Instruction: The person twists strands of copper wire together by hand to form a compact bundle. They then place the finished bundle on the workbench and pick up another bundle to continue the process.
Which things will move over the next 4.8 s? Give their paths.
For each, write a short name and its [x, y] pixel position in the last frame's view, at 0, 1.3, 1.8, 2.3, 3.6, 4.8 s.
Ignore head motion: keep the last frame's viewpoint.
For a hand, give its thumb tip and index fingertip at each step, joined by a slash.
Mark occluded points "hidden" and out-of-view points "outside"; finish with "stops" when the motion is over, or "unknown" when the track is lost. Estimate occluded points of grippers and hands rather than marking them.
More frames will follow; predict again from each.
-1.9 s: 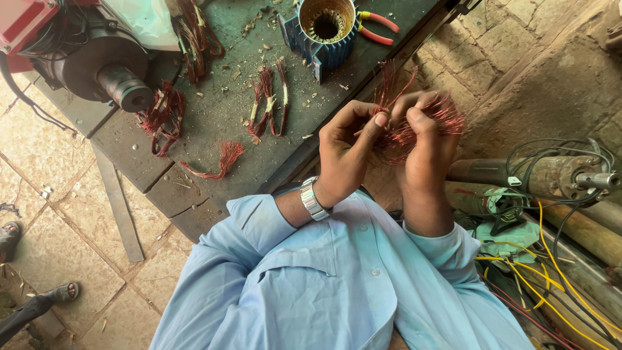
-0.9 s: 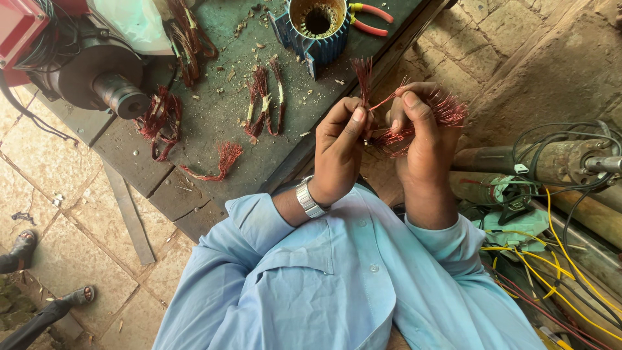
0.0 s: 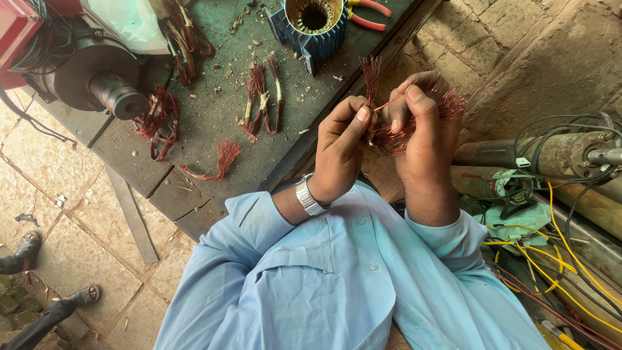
left hand: [364, 110]/[372, 115] [369, 109]/[376, 117] [384, 111]/[388, 121] [384, 117]/[390, 125] [375, 123]/[379, 131] [368, 113]/[376, 114]
right hand: [414, 90]/[407, 91] [415, 94]/[410, 92] [409, 103]/[412, 92] [407, 102]/[409, 95] [401, 97]/[405, 90] [395, 99]/[393, 98]

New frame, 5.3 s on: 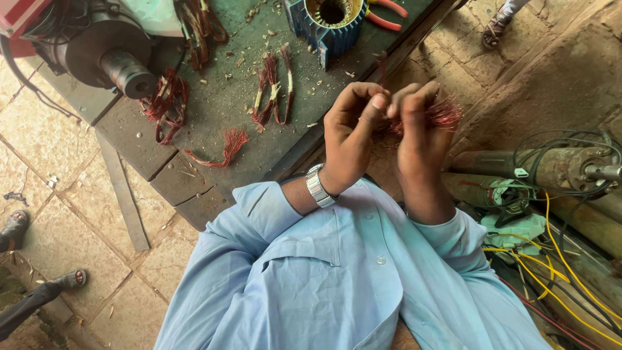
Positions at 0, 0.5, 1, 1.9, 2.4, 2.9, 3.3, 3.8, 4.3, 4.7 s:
left hand: [380, 101]/[383, 96] [383, 102]/[389, 98] [383, 102]/[388, 98] [383, 101]/[390, 98] [379, 100]/[387, 104] [380, 103]/[387, 106] [383, 102]/[391, 102] [380, 101]/[388, 103] [389, 105]/[390, 106] [392, 108]/[393, 101]
right hand: [408, 96]/[410, 109] [413, 99]/[412, 92] [407, 97]/[407, 89] [410, 93]/[409, 89] [412, 97]/[411, 84] [419, 92]/[414, 88] [405, 99]/[407, 89] [422, 90]/[412, 87] [411, 95]/[410, 89] [417, 97]/[422, 107]

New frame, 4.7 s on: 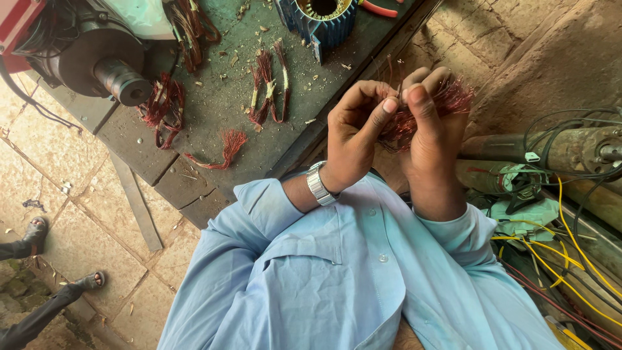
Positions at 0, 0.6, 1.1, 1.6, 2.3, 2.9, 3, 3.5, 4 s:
left hand: [391, 103]/[393, 97] [394, 109]/[398, 102] [388, 106]/[394, 101] [379, 101]/[382, 96] [383, 102]/[385, 99] [388, 103]/[389, 97] stops
right hand: [416, 92]/[422, 102] [422, 87]/[423, 82] [420, 85]/[417, 77] [416, 85]/[410, 79] [411, 89]/[414, 82] [409, 86]/[413, 74] [411, 86]/[414, 75] [422, 82]/[415, 84] [411, 88]/[411, 76]

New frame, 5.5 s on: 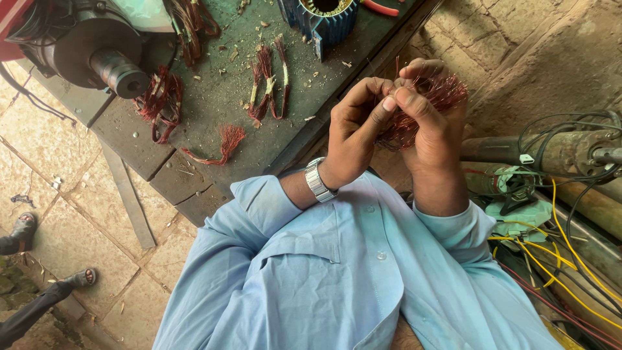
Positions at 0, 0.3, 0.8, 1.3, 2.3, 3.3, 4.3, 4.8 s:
frayed copper wire bundle: [411, 117] [412, 116] [413, 115] [417, 116] [419, 119] [497, 117] [542, 134] [542, 137]
left hand: [392, 102]/[395, 96] [393, 103]/[398, 97] [396, 104]/[400, 101] [398, 106]/[398, 107] [399, 116]/[407, 108] [478, 108]/[486, 110] [521, 147]/[521, 136] [522, 132]/[508, 153]
right hand: [404, 92]/[413, 71] [404, 91]/[416, 77] [404, 92]/[414, 64] [399, 90]/[402, 84] [461, 75]/[441, 97] [553, 84]/[518, 105] outside/[601, 120] outside/[603, 113]

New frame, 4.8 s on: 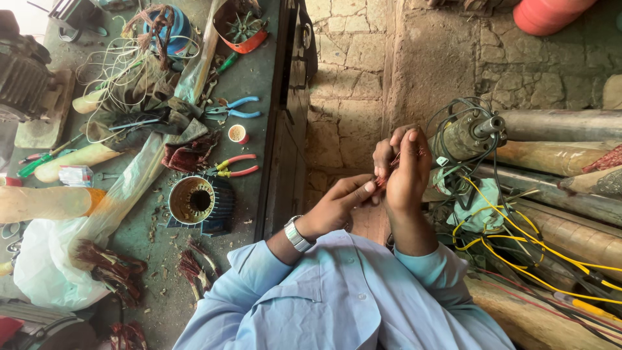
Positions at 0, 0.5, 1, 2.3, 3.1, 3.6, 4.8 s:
frayed copper wire bundle: [383, 179] [369, 151] [259, 118] [323, 157] [321, 156] [301, 178] [210, 333]
left hand: [371, 183]/[381, 196] [340, 152]/[347, 177] [255, 131]/[281, 144] [320, 147]/[327, 133] [328, 145]/[331, 136] [322, 176]/[332, 153] [243, 309]/[225, 307]
right hand: [415, 133]/[397, 143] [400, 139]/[393, 119] [340, 183]/[330, 175] [381, 133]/[372, 139] [337, 161]/[338, 162] [325, 174]/[327, 173] [308, 217]/[310, 215]

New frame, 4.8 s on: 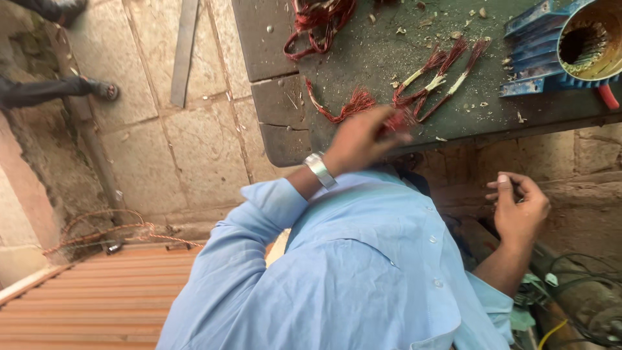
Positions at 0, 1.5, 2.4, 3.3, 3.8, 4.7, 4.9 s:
frayed copper wire bundle: [397, 122] hidden [421, 127] stops
copper wire bundle with white sleeves: [426, 80] [447, 77] [556, 207] outside outside outside outside
left hand: [408, 141]/[398, 114] [418, 103]/[416, 95] [533, 195]/[534, 199] [616, 255]/[618, 247] outside outside [618, 241]/[615, 236]
right hand: [501, 173]/[498, 171] [523, 202]/[522, 199] [522, 225]/[524, 203] [587, 257]/[577, 259] [613, 278]/[594, 275] [610, 259]/[582, 254] [603, 256]/[580, 256]

